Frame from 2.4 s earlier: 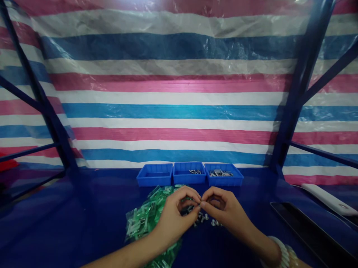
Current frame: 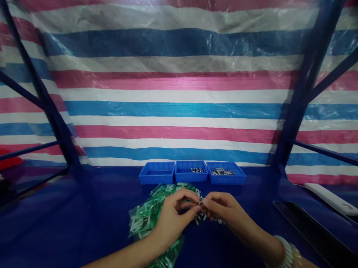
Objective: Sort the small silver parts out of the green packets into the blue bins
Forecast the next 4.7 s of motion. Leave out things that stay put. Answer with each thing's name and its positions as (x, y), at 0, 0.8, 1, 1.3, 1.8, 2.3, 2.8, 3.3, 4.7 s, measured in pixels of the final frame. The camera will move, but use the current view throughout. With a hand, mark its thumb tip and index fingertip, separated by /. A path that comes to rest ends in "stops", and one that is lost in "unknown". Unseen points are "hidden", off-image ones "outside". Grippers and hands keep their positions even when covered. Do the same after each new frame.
left hand: (203, 208)/(201, 204) (203, 207)/(200, 202) (206, 209)/(201, 202) (206, 212)/(202, 200) (199, 166)/(204, 166) (195, 189)/(199, 183) (203, 199)/(201, 194) (209, 207)/(205, 202) (205, 204)/(201, 200)
right hand: (202, 199)/(204, 211) (209, 208)/(207, 207) (209, 208)/(207, 208) (208, 212)/(204, 211) (215, 186)/(211, 185) (205, 206)/(203, 204) (208, 197)/(207, 198) (202, 208)/(202, 203) (209, 203)/(208, 194)

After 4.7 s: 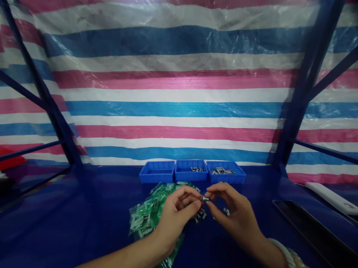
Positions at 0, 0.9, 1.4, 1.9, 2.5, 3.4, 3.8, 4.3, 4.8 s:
small silver screw: hidden hidden (201, 195) (198, 207) (197, 206) (199, 189) (194, 169) hidden hidden
left hand: (203, 203)/(200, 198) (200, 166)/(202, 164) (188, 193)/(190, 191) (199, 207)/(195, 206) (197, 211)/(197, 209) (199, 188)/(199, 188) (194, 169)/(197, 169) (187, 196)/(193, 197) (201, 202)/(198, 201)
right hand: (208, 202)/(206, 192) (218, 184)/(214, 184) (205, 196)/(202, 197) (202, 209)/(199, 211) (197, 206)/(198, 210) (210, 196)/(204, 192) (212, 195)/(207, 194) (201, 209)/(195, 209) (201, 202)/(197, 202)

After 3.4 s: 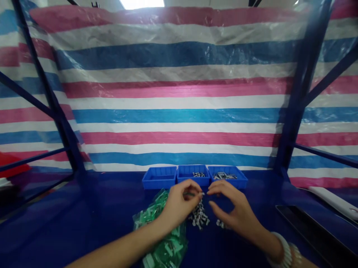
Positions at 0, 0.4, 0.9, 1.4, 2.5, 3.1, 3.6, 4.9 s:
small silver screw: (202, 194) (197, 174) hidden hidden hidden hidden hidden hidden
small silver screw: hidden hidden hidden (202, 204) (203, 210) (200, 195) hidden hidden
left hand: (202, 193)/(202, 192) (197, 174)/(200, 174) (191, 201)/(197, 202) (205, 206)/(202, 205) (205, 214)/(202, 209) (202, 196)/(198, 192) (200, 183)/(203, 180) (205, 219)/(201, 210)
right hand: (213, 200)/(208, 196) (215, 200)/(211, 199) (205, 214)/(199, 214) (205, 207)/(201, 207) (206, 212)/(202, 211) (205, 206)/(202, 200) (213, 222)/(207, 221) (202, 209)/(205, 220)

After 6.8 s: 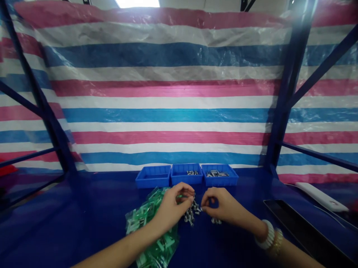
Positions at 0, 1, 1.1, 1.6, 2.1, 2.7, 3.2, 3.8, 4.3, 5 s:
small silver screw: (201, 208) (198, 201) (198, 201) (199, 192) hidden hidden hidden hidden hidden hidden
left hand: (194, 198)/(195, 194) (198, 204)/(196, 198) (199, 206)/(197, 198) (199, 192)/(198, 191) (195, 185)/(201, 182) (200, 202)/(199, 201) (198, 207)/(198, 197) (202, 205)/(198, 201) (196, 169)/(196, 165) (200, 209)/(199, 207)
right hand: (206, 209)/(202, 210) (199, 203)/(197, 202) (200, 202)/(197, 202) (204, 198)/(199, 193) (215, 215)/(212, 211) (204, 204)/(201, 202) (197, 200)/(199, 209) (203, 202)/(199, 201) (215, 195)/(208, 193) (202, 211)/(200, 206)

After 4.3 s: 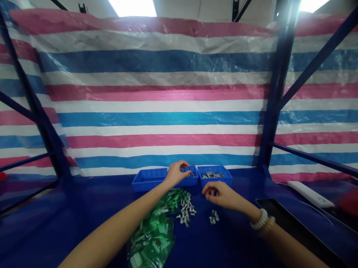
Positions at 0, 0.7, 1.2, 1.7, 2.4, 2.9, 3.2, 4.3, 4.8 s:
small silver screw: hidden (197, 209) (192, 203) (191, 202) (192, 204) (194, 193) (191, 172) hidden hidden
left hand: (192, 171)/(192, 168) (196, 211)/(194, 209) (194, 204)/(188, 202) (192, 205)/(189, 198) (192, 201)/(189, 200) (194, 194)/(194, 190) (193, 167)/(192, 168) (187, 215)/(187, 209) (186, 213)/(186, 215)
right hand: (210, 197)/(204, 195) (198, 213)/(196, 208) (193, 207)/(189, 204) (193, 199)/(192, 206) (197, 206)/(193, 206) (200, 198)/(197, 195) (209, 195)/(205, 194) (188, 207)/(191, 218) (187, 209)/(187, 212)

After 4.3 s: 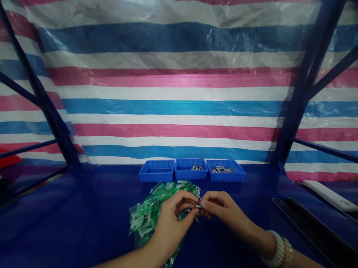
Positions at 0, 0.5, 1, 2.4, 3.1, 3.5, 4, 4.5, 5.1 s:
small silver screw: hidden hidden hidden hidden (203, 200) (201, 201) (203, 200) (201, 170) hidden
small silver screw: hidden hidden hidden hidden hidden hidden hidden (228, 211) (210, 194)
left hand: (199, 209)/(199, 204) (198, 208)/(198, 209) (201, 214)/(199, 206) (198, 202)/(202, 199) (203, 200)/(197, 193) (201, 204)/(199, 194) (205, 205)/(202, 199) (200, 174)/(200, 171) (204, 194)/(204, 192)
right hand: (200, 201)/(202, 213) (199, 203)/(198, 206) (201, 208)/(202, 200) (214, 202)/(212, 198) (203, 202)/(200, 192) (201, 199)/(203, 207) (207, 202)/(204, 202) (219, 189)/(211, 183) (212, 196)/(210, 195)

